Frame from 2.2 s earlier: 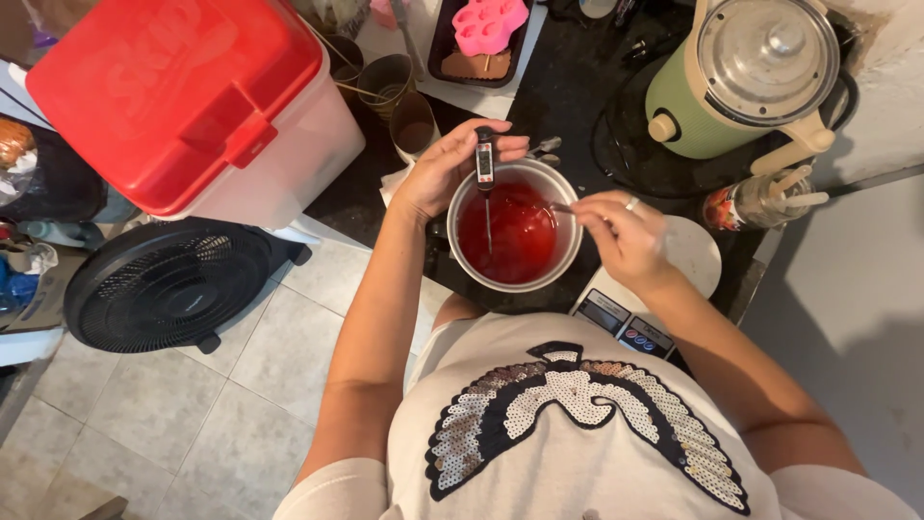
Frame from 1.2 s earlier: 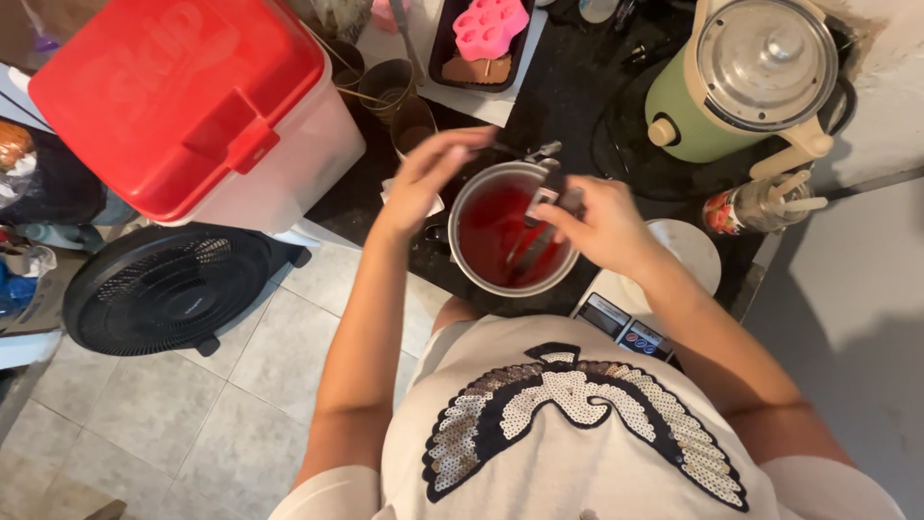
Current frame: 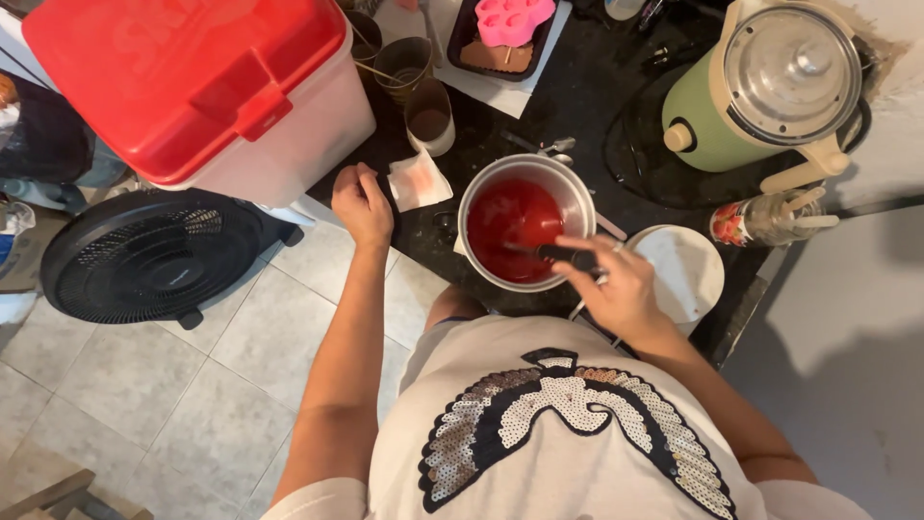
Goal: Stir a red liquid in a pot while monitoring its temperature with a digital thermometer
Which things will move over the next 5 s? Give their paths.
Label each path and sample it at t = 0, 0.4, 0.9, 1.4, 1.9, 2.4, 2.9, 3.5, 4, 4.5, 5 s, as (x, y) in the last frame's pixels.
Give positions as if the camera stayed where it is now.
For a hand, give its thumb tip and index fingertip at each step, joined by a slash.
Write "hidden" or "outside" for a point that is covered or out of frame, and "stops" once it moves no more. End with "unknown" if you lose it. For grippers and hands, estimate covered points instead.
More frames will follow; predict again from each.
black digital probe thermometer: (552, 253) (580, 205) (601, 226) (595, 244) (538, 291) (578, 216) (539, 178) (528, 169) stops
metal table knife: (546, 254) (566, 203) (580, 222) (551, 247) (524, 271) (566, 208) (546, 197) (566, 194) (585, 243) (598, 222) (567, 210)
left hand: (358, 165)/(374, 180) (423, 188)/(435, 210) (471, 167)/(463, 218) (470, 176)/(464, 225) (467, 179)/(458, 225) (453, 169)/(457, 210) (529, 149)/(532, 108) (554, 132)/(565, 112) (547, 129)/(562, 117) stops
right hand: (556, 267)/(561, 249) (584, 216)/(592, 198) (610, 238)/(611, 219) (604, 254)/(607, 235) (553, 296)/(537, 284) (581, 230)/(582, 207) (539, 178)/(546, 175) (582, 164)/(582, 160) (595, 231)/(589, 231) (590, 229)/(584, 216) (566, 213)/(562, 202)

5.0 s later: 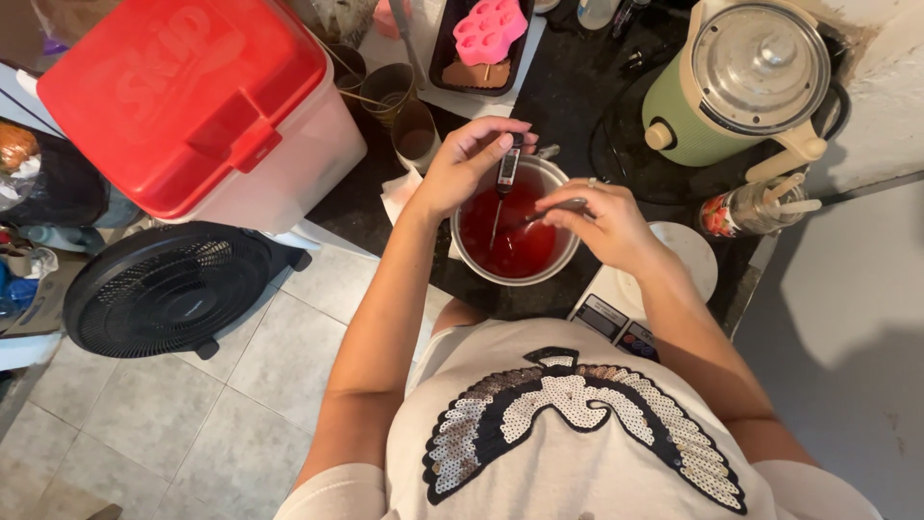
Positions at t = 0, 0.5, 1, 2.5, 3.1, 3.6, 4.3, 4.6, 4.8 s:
black digital probe thermometer: (505, 176) (504, 177) (505, 178) (487, 166) stops
metal table knife: (546, 214) (533, 201) (553, 173) (565, 219) (549, 159) (556, 183) (562, 195) (530, 171) (548, 159)
left hand: (515, 139)/(531, 127) (513, 138)/(527, 126) (513, 140)/(528, 127) (488, 128)/(504, 114) stops
right hand: (546, 217)/(541, 207) (535, 197)/(534, 193) (558, 165)/(546, 170) (574, 193)/(561, 210) (560, 141)/(544, 153) (570, 162)/(552, 175) (583, 178)/(561, 184) (549, 152)/(530, 163) (593, 131)/(569, 141)

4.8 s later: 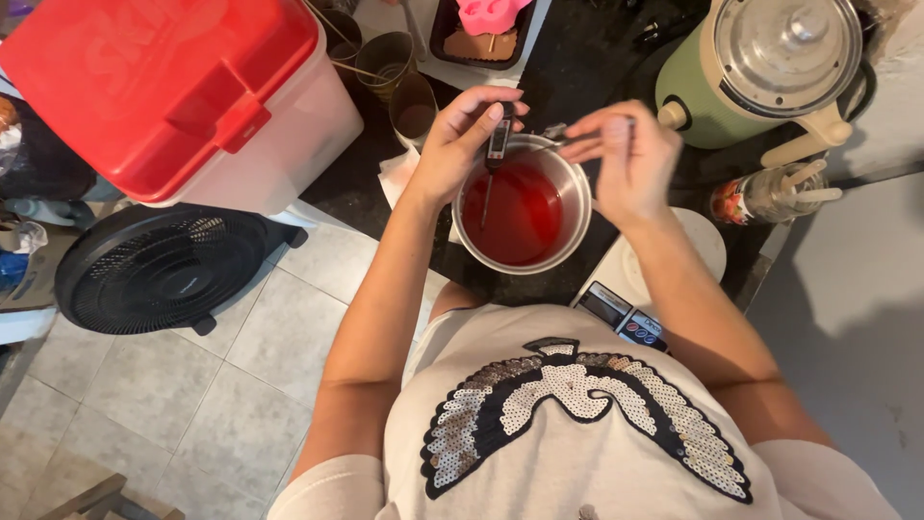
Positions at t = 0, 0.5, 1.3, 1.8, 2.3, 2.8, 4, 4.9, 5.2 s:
black digital probe thermometer: (497, 152) (497, 152) (499, 153) (509, 158) (569, 182) (546, 173) (569, 178) (550, 219) (598, 173)
metal table knife: (563, 142) (570, 171) (534, 158) (524, 189) (569, 214) (530, 199) (550, 191) (533, 232) (538, 226)
stained white paper napkin: (399, 175) (399, 175) (399, 175) (399, 175) (399, 175) (409, 178) (423, 166) (484, 165) (495, 170)
left hand: (500, 111)/(516, 97) (502, 111)/(519, 97) (502, 113)/(520, 97) (508, 121)/(528, 104) (422, 134)/(434, 121) (447, 184)/(377, 177) (391, 198)/(392, 184) (452, 191)/(445, 182) (452, 193)/(446, 186)
right hand: (613, 112)/(586, 122) (593, 160)/(580, 164) (547, 142)/(540, 145) (515, 145)/(526, 111) (573, 171)/(586, 182) (547, 179)/(548, 169) (572, 183)/(574, 165) (548, 230)/(558, 222) (587, 182)/(592, 170)

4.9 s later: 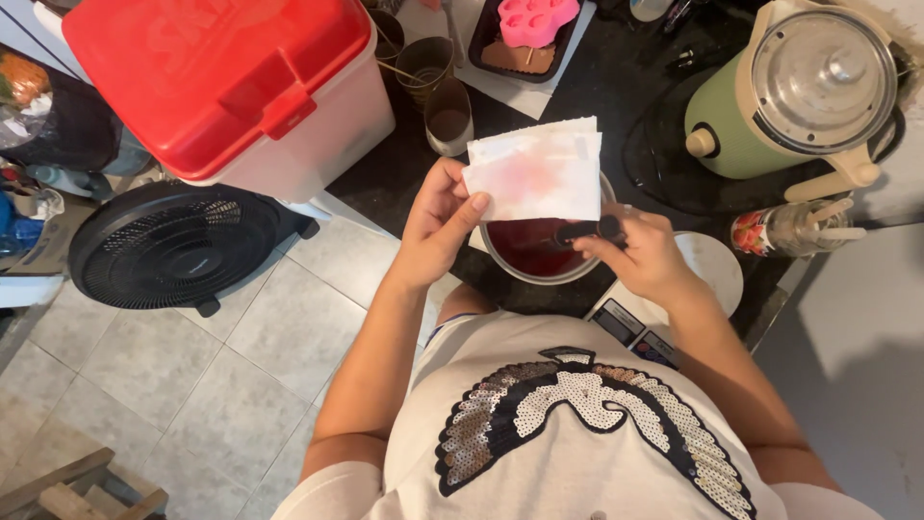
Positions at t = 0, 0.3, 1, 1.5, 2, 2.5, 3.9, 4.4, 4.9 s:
black digital probe thermometer: (577, 231) (630, 190) (625, 181) (573, 208) stops
metal table knife: (560, 243) (565, 237) (575, 225) (584, 217) stops
stained white paper napkin: (534, 172) (543, 178) (550, 165) (566, 151) (569, 151) (564, 147) (553, 147) (512, 151) (410, 165)
left hand: (486, 195)/(480, 186) (485, 197)/(479, 190) (491, 190)/(484, 183) (506, 183)/(499, 181) (514, 182)/(509, 180) (504, 179)/(492, 161) (506, 173)/(507, 138) (508, 155)/(514, 154) (410, 165)/(404, 164)
right hand: (572, 242)/(583, 236) (616, 199)/(622, 188) (619, 182)/(629, 180) (626, 234)/(640, 148) (561, 222)/(558, 128) (596, 169)/(612, 156) (573, 159)/(583, 166) (511, 194)/(514, 169) (652, 150)/(671, 131)

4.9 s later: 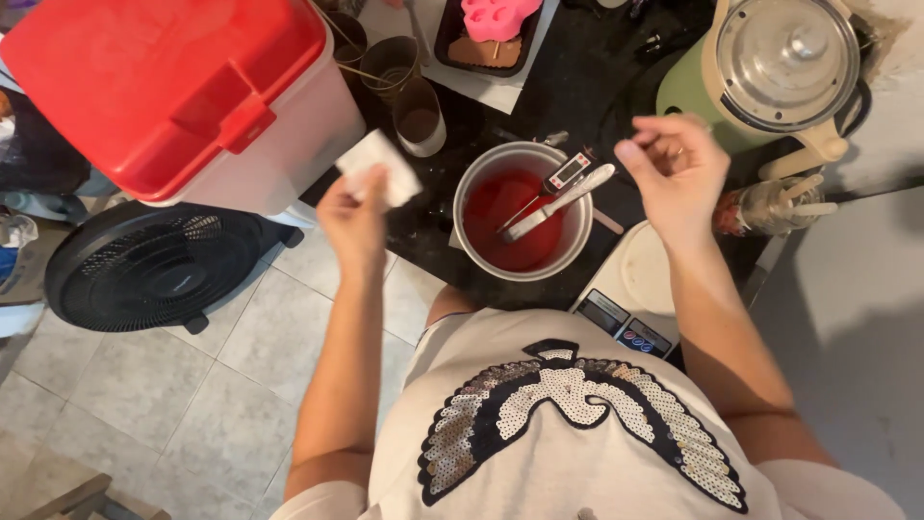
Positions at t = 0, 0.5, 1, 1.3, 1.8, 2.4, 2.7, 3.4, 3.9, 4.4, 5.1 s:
black digital probe thermometer: (556, 182) (556, 184) (571, 194) (538, 214) (559, 178) (514, 164) (501, 168) stops
metal table knife: (559, 202) (544, 217) (555, 223) (557, 216) (559, 203) (585, 200) (572, 216) (596, 227) (591, 200) (599, 210) (596, 191)
stained white paper napkin: (378, 170) (392, 180) (391, 181) (400, 182) (393, 186) stops
left hand: (380, 169)/(375, 168) (387, 188)/(386, 183) (387, 188)/(387, 183) (399, 182)/(379, 167) (504, 169)/(503, 131) (503, 112)/(525, 94) (501, 114)/(522, 95) (490, 115)/(513, 92) (493, 113)/(518, 92) stops
right hand: (620, 140)/(638, 120) (543, 196)/(555, 172) (559, 205)/(563, 193) (511, 225)/(509, 199) (542, 196)/(544, 177) (576, 185)/(578, 174) (566, 213)/(556, 197) (587, 204)/(571, 204) (592, 168)/(573, 171) (601, 170)/(581, 182) (603, 150)/(582, 162)

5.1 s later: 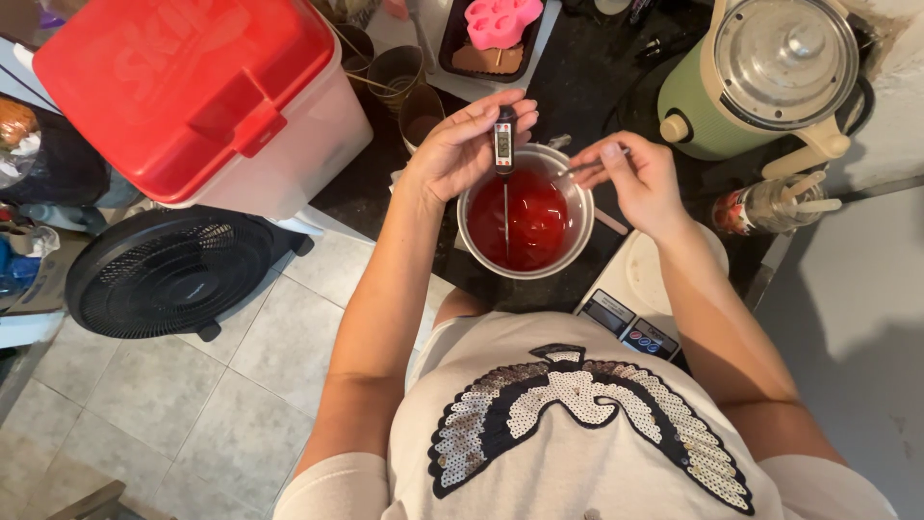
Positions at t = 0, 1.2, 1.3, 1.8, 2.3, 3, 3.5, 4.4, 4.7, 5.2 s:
metal table knife: (583, 168) (570, 233) (570, 230) (589, 188) (577, 173) (570, 172) (572, 167) (591, 194) (591, 191) (559, 210)
right hand: (602, 147)/(583, 159) (566, 224)/(567, 225) (576, 211)/(572, 215) (601, 174)/(585, 186) (594, 159)/(579, 166) (583, 156)/(567, 165) (588, 148)/(572, 161) (602, 180)/(590, 189) (607, 171)/(592, 184) (587, 162)/(573, 184)

